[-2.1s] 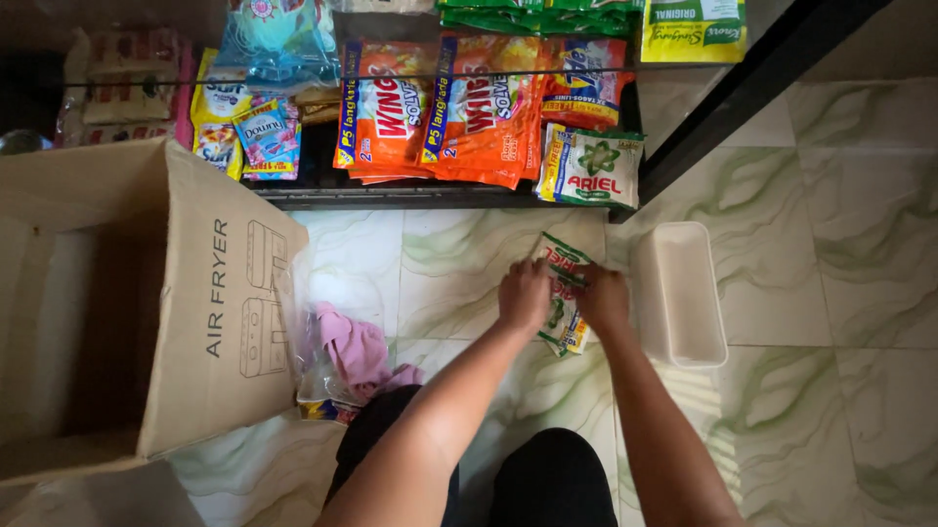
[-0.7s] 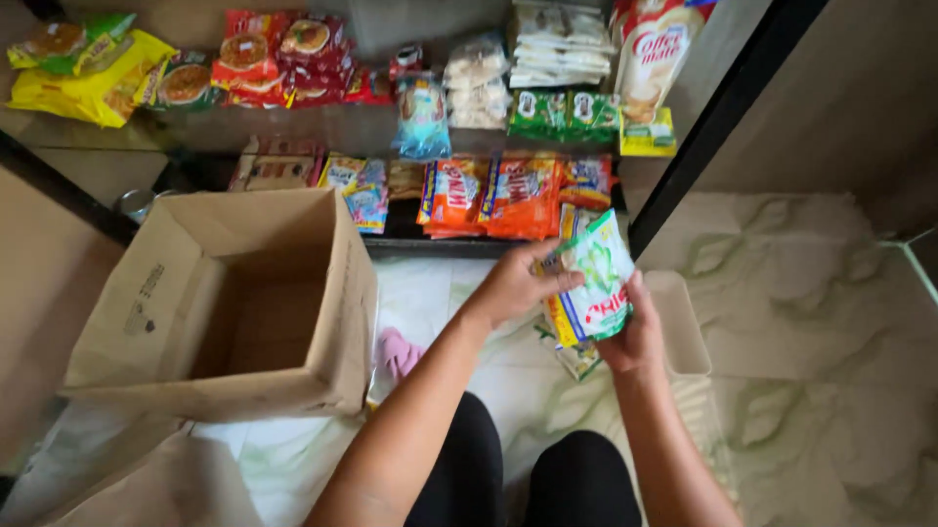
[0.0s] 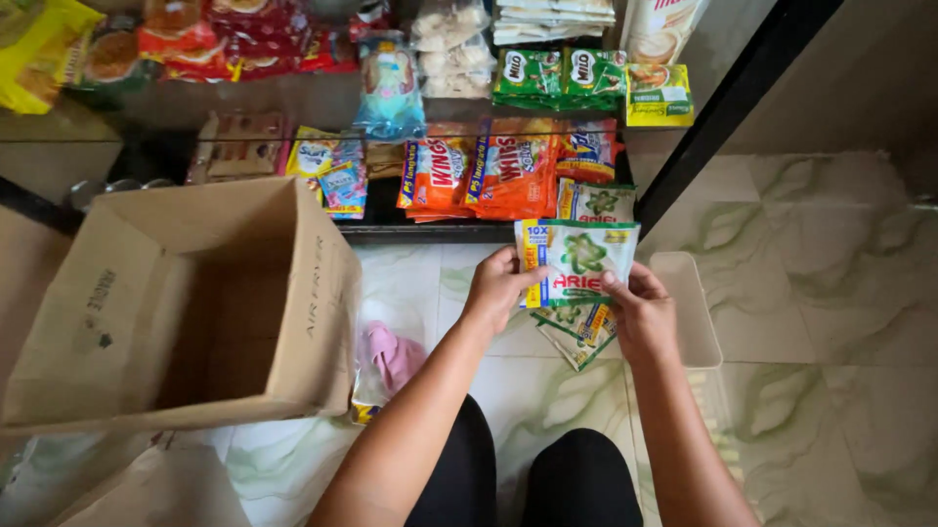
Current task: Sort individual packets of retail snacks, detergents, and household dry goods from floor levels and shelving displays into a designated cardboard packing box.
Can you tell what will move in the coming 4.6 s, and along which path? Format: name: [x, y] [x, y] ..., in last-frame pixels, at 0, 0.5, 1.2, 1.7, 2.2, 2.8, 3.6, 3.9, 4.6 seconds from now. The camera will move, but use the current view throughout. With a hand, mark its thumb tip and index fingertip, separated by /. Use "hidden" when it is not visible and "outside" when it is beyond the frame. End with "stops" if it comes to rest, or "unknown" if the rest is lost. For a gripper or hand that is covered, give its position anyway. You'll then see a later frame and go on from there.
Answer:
green and white Ariel detergent sachet: [577, 263] [575, 263] [584, 226] [583, 226] [591, 224] [591, 224] [591, 224] [591, 224] hidden
green and white Ariel detergent sachet: [572, 318] [572, 318] [572, 318] [572, 318] [572, 318] [543, 319] [558, 340] [559, 346] [584, 236]
left hand: [548, 272]/[541, 250] [549, 260]/[548, 250] [563, 226]/[551, 212] [555, 229]/[547, 210] [545, 263]/[532, 253] [535, 315]/[530, 293] [526, 333]/[532, 339] [532, 348]/[523, 329] [564, 235]/[546, 221]
right hand: [608, 277]/[612, 259] [603, 262]/[605, 260] [601, 234]/[602, 231] [604, 231]/[612, 240] [600, 278]/[604, 277] [559, 332]/[575, 314] [577, 334]/[572, 329] [593, 354]/[594, 351] [608, 245]/[612, 241]

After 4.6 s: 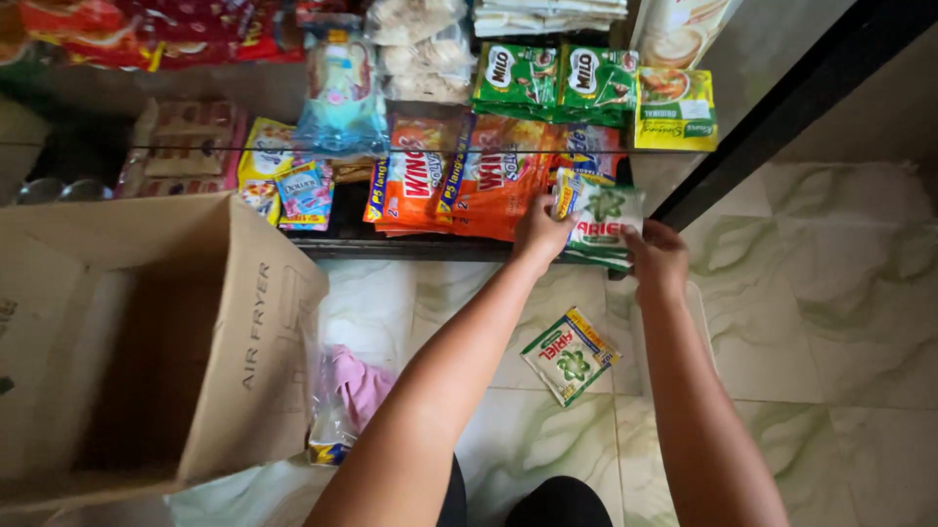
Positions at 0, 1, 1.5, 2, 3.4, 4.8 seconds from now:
green and white Ariel detergent sachet: [570, 356] [573, 342] [560, 353] [544, 321] [592, 201] [599, 191]
left hand: [575, 217]/[556, 201] [560, 353]/[540, 321] [538, 364]/[538, 336] [541, 349]/[503, 330] [565, 194]/[546, 177] [576, 218]/[579, 202]
right hand: [625, 230]/[630, 226] [581, 344]/[604, 319] [563, 367]/[595, 351] [550, 342]/[564, 330] [613, 209]/[625, 225] [618, 219]/[621, 221]

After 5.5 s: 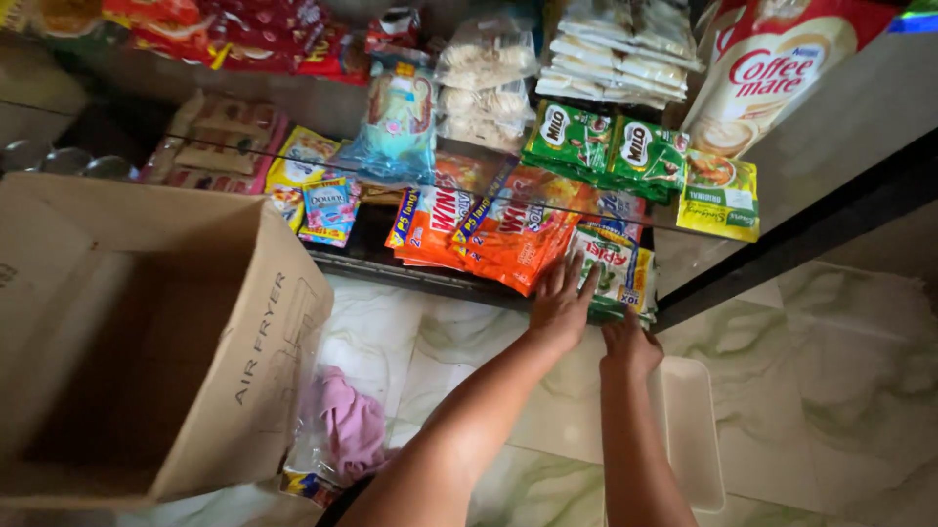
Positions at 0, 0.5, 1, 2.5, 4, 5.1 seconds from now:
green and white Ariel detergent sachet: [611, 274] [623, 356] stops
left hand: [580, 304]/[594, 264] [554, 339]/[558, 286] [517, 376]/[514, 306] [647, 267]/[640, 213] outside [175, 403]/[186, 395]
right hand: [632, 310]/[631, 314] [617, 319]/[607, 326] [582, 333]/[566, 327] [638, 277]/[622, 267] unknown

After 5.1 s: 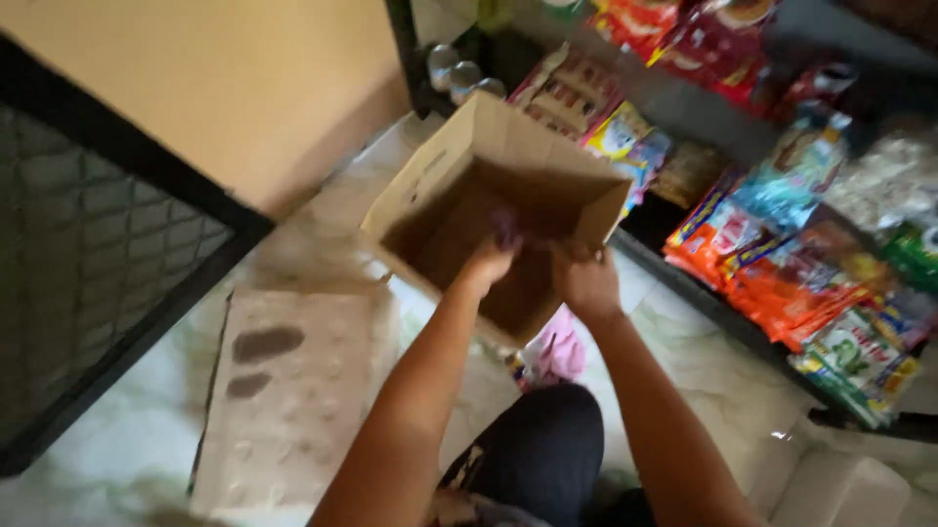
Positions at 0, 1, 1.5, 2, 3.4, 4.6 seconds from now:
open cardboard air fryer box: [495, 220] [554, 307] [583, 343] [598, 341] stops
purple Pillows snack packet: [506, 230] [612, 472] [612, 472] [612, 472] [612, 472] hidden
purple Pillows snack packet: outside outside outside outside [615, 300] [587, 348]
left hand: [522, 236]/[517, 233] [526, 303]/[527, 291] [544, 294]/[546, 278] outside [604, 301]/[590, 290] [708, 305]/[711, 293]
right hand: [557, 264]/[551, 247] [626, 372]/[670, 340] [632, 403]/[657, 386] outside [641, 329]/[647, 317] [761, 322]/[766, 304]

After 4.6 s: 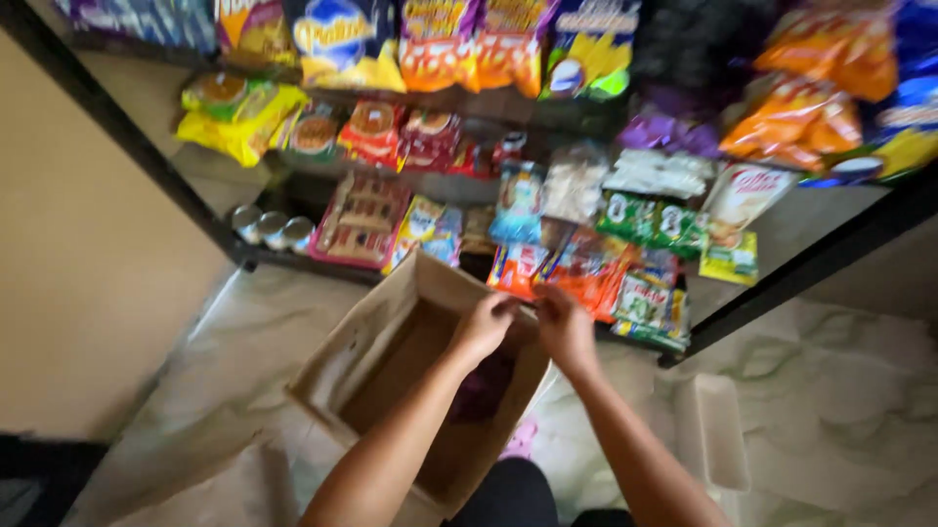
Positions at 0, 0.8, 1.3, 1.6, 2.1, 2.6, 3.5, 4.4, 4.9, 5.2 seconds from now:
purple Pillows snack packet: [670, 132] [670, 132] [670, 132] [670, 132] [670, 132] [670, 132] [670, 132] [662, 176] [658, 205] [581, 229]
orange and purple Cheese Ring bag: [828, 44] [830, 66] [827, 57] [618, 199] [446, 344] [454, 354] [477, 394] stops
left hand: [514, 309]/[514, 299] [780, 75]/[761, 71] [731, 106]/[737, 64] [586, 224]/[580, 187] [442, 363]/[439, 341] [460, 355]/[456, 349] [493, 282]/[491, 274] [631, 171]/[621, 171] [617, 201]/[612, 200] [559, 241]/[550, 230]
right hand: [543, 302]/[539, 288] [836, 106]/[860, 92] [833, 132]/[848, 110] [654, 232]/[658, 219] [474, 351]/[474, 340] [480, 379]/[485, 382] [531, 298]/[529, 286] [680, 220]/[681, 195] [666, 252]/[665, 233] [613, 282]/[608, 267]

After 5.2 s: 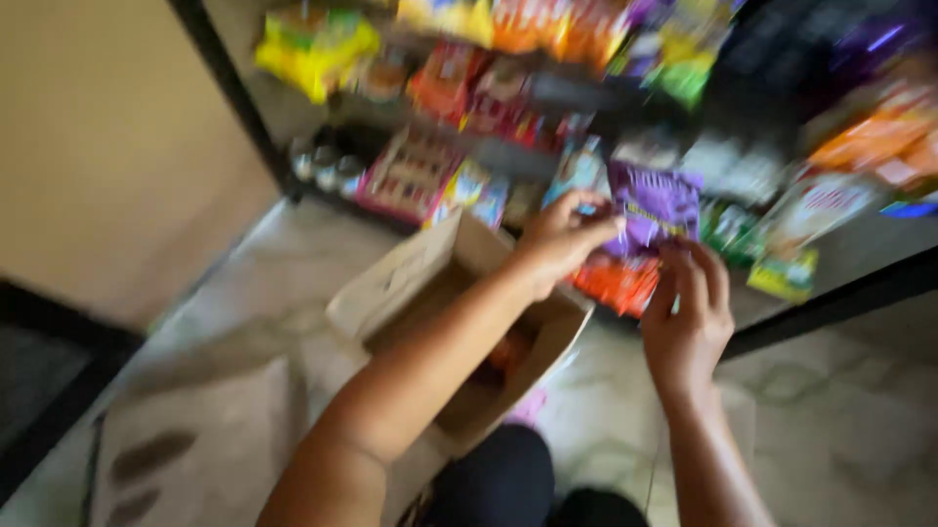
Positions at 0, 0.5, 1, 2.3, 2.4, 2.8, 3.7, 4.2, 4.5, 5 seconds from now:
purple Pillows snack packet: [652, 208] [488, 299] [468, 324] hidden hidden hidden hidden hidden hidden hidden
orange and purple Cheese Ring bag: [887, 132] [887, 132] [887, 132] [887, 132] [885, 153] [878, 139] [496, 316] [478, 328] [476, 327] [477, 317]
left hand: [619, 223]/[610, 213] [467, 324]/[463, 312] [459, 337]/[456, 338] [678, 206]/[667, 193] [810, 160]/[770, 152] [844, 153]/[814, 142] [486, 323]/[483, 322] [478, 316]/[499, 325] [482, 333]/[481, 334] [501, 337]/[480, 312]
right hand: [671, 268]/[670, 251] [506, 332]/[498, 322] [478, 352]/[479, 346] [782, 229]/[810, 196] [887, 226]/[937, 186] [854, 224]/[887, 178] [517, 330]/[520, 317] [488, 346]/[491, 340] [500, 348]/[497, 343] [523, 323]/[516, 315]

